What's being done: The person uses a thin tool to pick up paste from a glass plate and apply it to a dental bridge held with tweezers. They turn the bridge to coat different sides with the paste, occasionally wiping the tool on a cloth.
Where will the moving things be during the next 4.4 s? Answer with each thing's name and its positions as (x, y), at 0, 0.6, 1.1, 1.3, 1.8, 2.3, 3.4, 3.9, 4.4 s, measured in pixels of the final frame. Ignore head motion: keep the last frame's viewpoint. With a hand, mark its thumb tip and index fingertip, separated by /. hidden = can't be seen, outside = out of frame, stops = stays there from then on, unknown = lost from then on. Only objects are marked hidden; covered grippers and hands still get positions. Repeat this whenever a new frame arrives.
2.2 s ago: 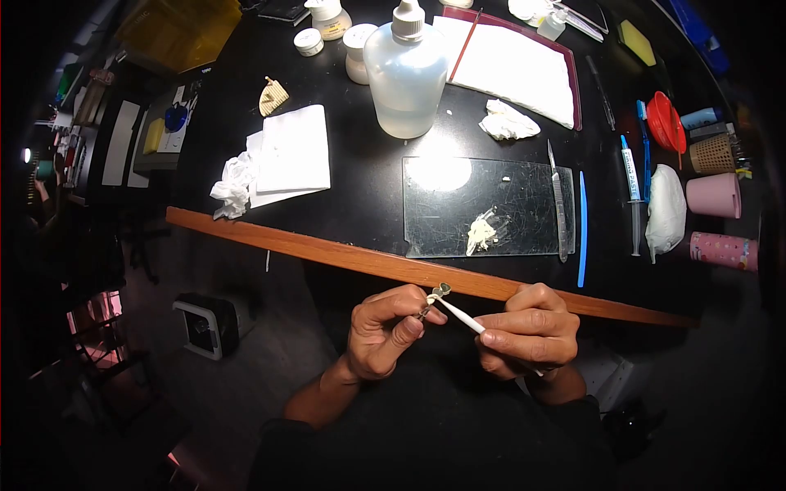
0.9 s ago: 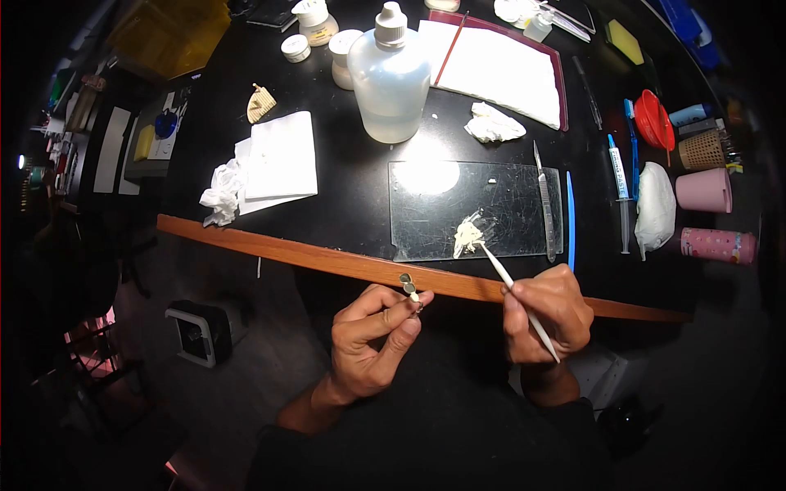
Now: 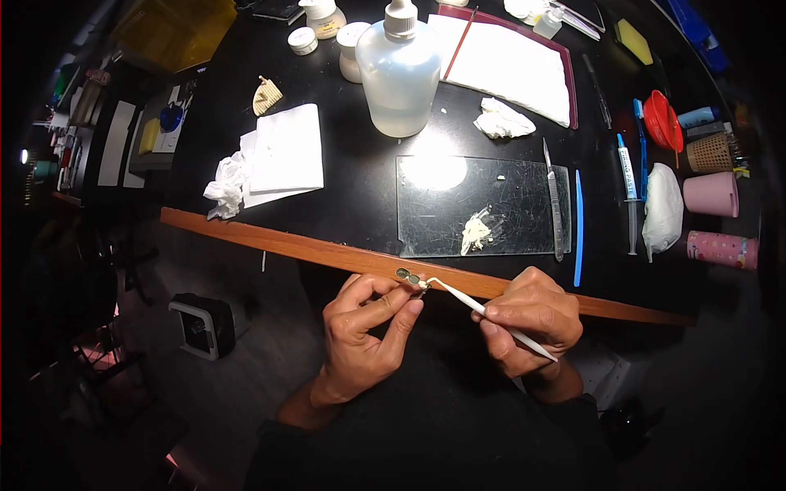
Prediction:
thin white applicator tool: (494, 317) (494, 320) (527, 293) (525, 285) (513, 303) (502, 319) (502, 322) (523, 288) (522, 288)
dental bridge: (413, 279) (414, 286) (412, 288) (411, 289) (413, 290) (414, 294) (413, 295) (413, 280) (415, 275)
right hand: (484, 315)/(487, 313) (487, 315)/(485, 316) (514, 284)/(517, 283) (517, 275)/(517, 270) (503, 299)/(508, 296) (493, 318)/(493, 317) (488, 317)/(492, 315) (513, 274)/(513, 270) (517, 277)/(515, 271)

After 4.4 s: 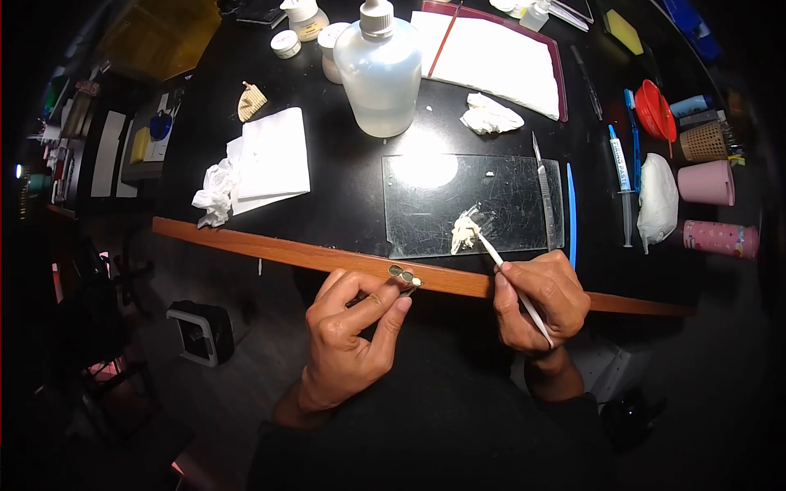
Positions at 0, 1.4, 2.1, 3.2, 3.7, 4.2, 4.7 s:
thin white applicator tool: (515, 286) (488, 302) (485, 306) (530, 289) (510, 282) (512, 285) (480, 287)
dental bridge: (405, 276) (408, 259) (409, 260) (393, 242) (427, 252) stops
metal tweezers: (405, 292) (408, 284) (407, 284) (365, 264) (396, 240) stops
left hand: (404, 299)/(409, 276) (402, 295)/(406, 274) (401, 293)/(405, 273) (375, 289)/(387, 251) (384, 247)/(392, 222) (393, 248)/(395, 221) (391, 248)/(392, 223)
right hand: (509, 274)/(506, 269) (475, 300)/(478, 295) (472, 304)/(477, 300) (518, 283)/(524, 280) (506, 273)/(504, 268) (498, 280)/(500, 272) (469, 290)/(470, 279)

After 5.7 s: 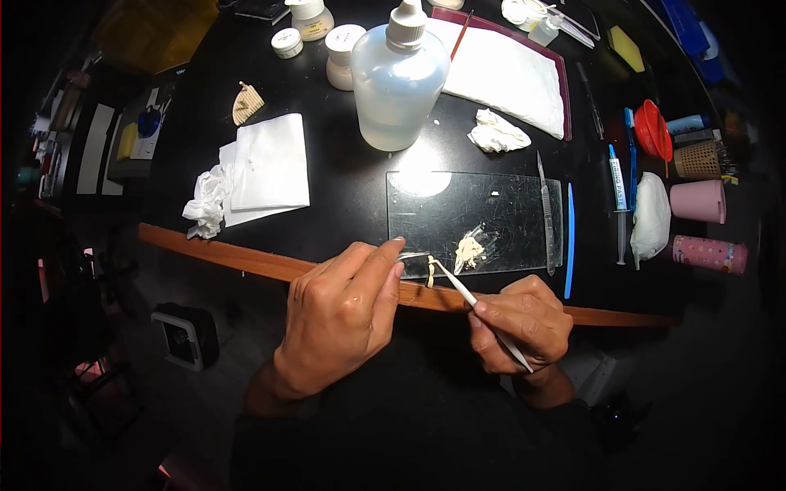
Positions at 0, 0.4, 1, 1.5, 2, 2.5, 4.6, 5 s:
thin white applicator tool: (483, 312) (483, 311) (484, 312) (511, 306) (492, 314) (483, 313) (479, 319) (479, 324)
right hand: (473, 314)/(476, 307) (476, 314)/(477, 307) (477, 315)/(477, 309) (502, 297)/(504, 294) (484, 312)/(485, 308) (472, 312)/(474, 305) (465, 317)/(469, 309) (468, 321)/(471, 314)

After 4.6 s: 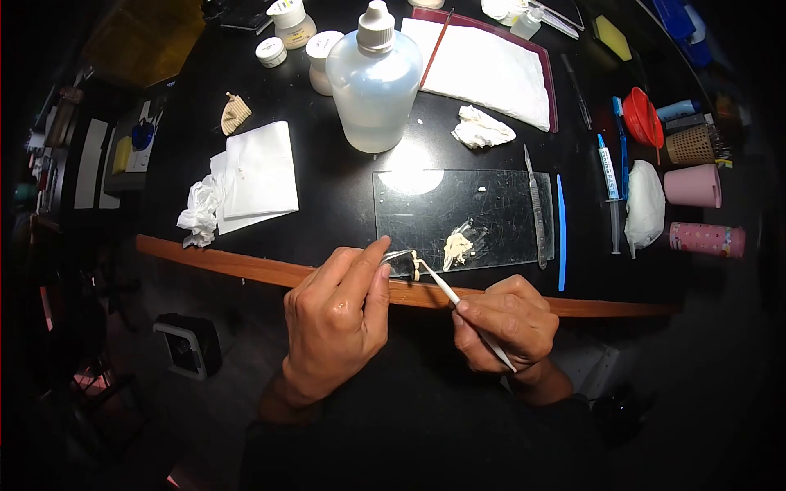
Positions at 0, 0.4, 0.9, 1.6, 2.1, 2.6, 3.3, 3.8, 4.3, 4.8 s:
thin white applicator tool: (469, 314) (470, 320) (474, 318) (475, 317) (499, 311) (500, 312) (479, 319) (479, 319) (474, 320) (500, 309)
right hand: (456, 314)/(458, 305) (459, 317)/(461, 310) (462, 313)/(462, 308) (466, 312)/(465, 309) (491, 301)/(492, 296) (484, 306)/(488, 301) (465, 317)/(470, 313) (465, 315)/(471, 311) (463, 320)/(466, 314) (487, 299)/(490, 294)

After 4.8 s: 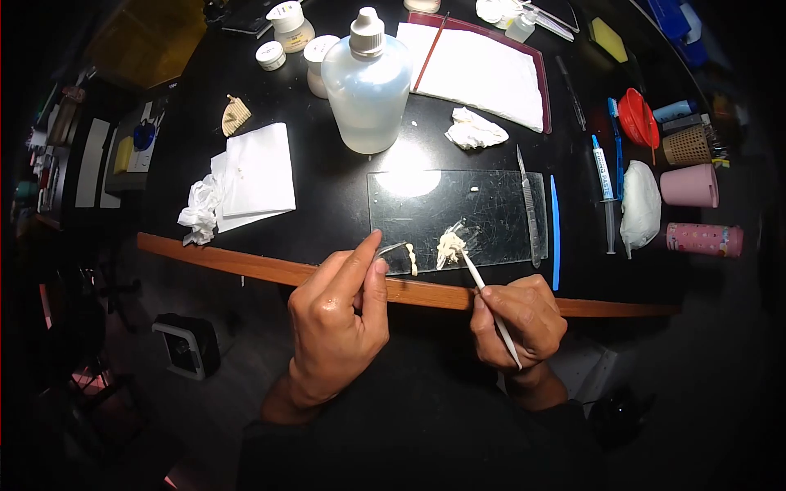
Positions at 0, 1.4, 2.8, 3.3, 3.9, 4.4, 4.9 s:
thin white applicator tool: (493, 307) (465, 319) (466, 319) (467, 316) (463, 321) (484, 319) (495, 310)
dental bridge: (411, 258) (415, 258) (414, 259) (414, 259) (413, 258) (420, 257) (433, 253)
metal tweezers: (383, 250) (386, 249) (386, 251) (386, 251) (386, 250) (391, 245) (411, 235)
left hand: (379, 260)/(379, 234) (373, 259)/(379, 235) (375, 261)/(378, 236) (379, 259)/(378, 235) (374, 257)/(379, 235) (380, 254)/(382, 234) (395, 246)/(383, 243)
right hand: (480, 297)/(482, 291) (453, 323)/(458, 317) (451, 324)/(456, 315) (451, 320)/(457, 312) (442, 331)/(454, 323) (470, 323)/(478, 319) (483, 306)/(488, 303)

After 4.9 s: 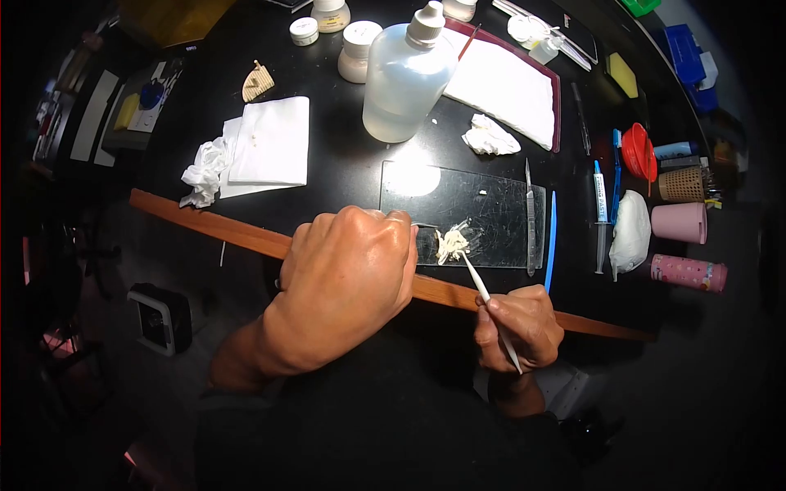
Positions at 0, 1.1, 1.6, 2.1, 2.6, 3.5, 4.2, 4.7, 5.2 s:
thin white applicator tool: (493, 309) (473, 311) (495, 299) (494, 306) (475, 310) (469, 311) (513, 312) (510, 308) (506, 308)
dental bridge: (440, 247) hidden (440, 245) (442, 243) (440, 246) (439, 245) (434, 235) (431, 255) (404, 279)
metal tweezers: (420, 226) hidden (424, 223) (427, 223) (427, 224) (425, 221) (412, 217) (407, 239) (380, 269)
right hand: (480, 305)/(488, 301) (456, 312)/(467, 310) (487, 289)/(490, 286) (482, 299)/(486, 294) (456, 313)/(466, 306) (449, 321)/(460, 309) (505, 309)/(515, 309) (496, 306)/(509, 303) (494, 301)/(505, 296)

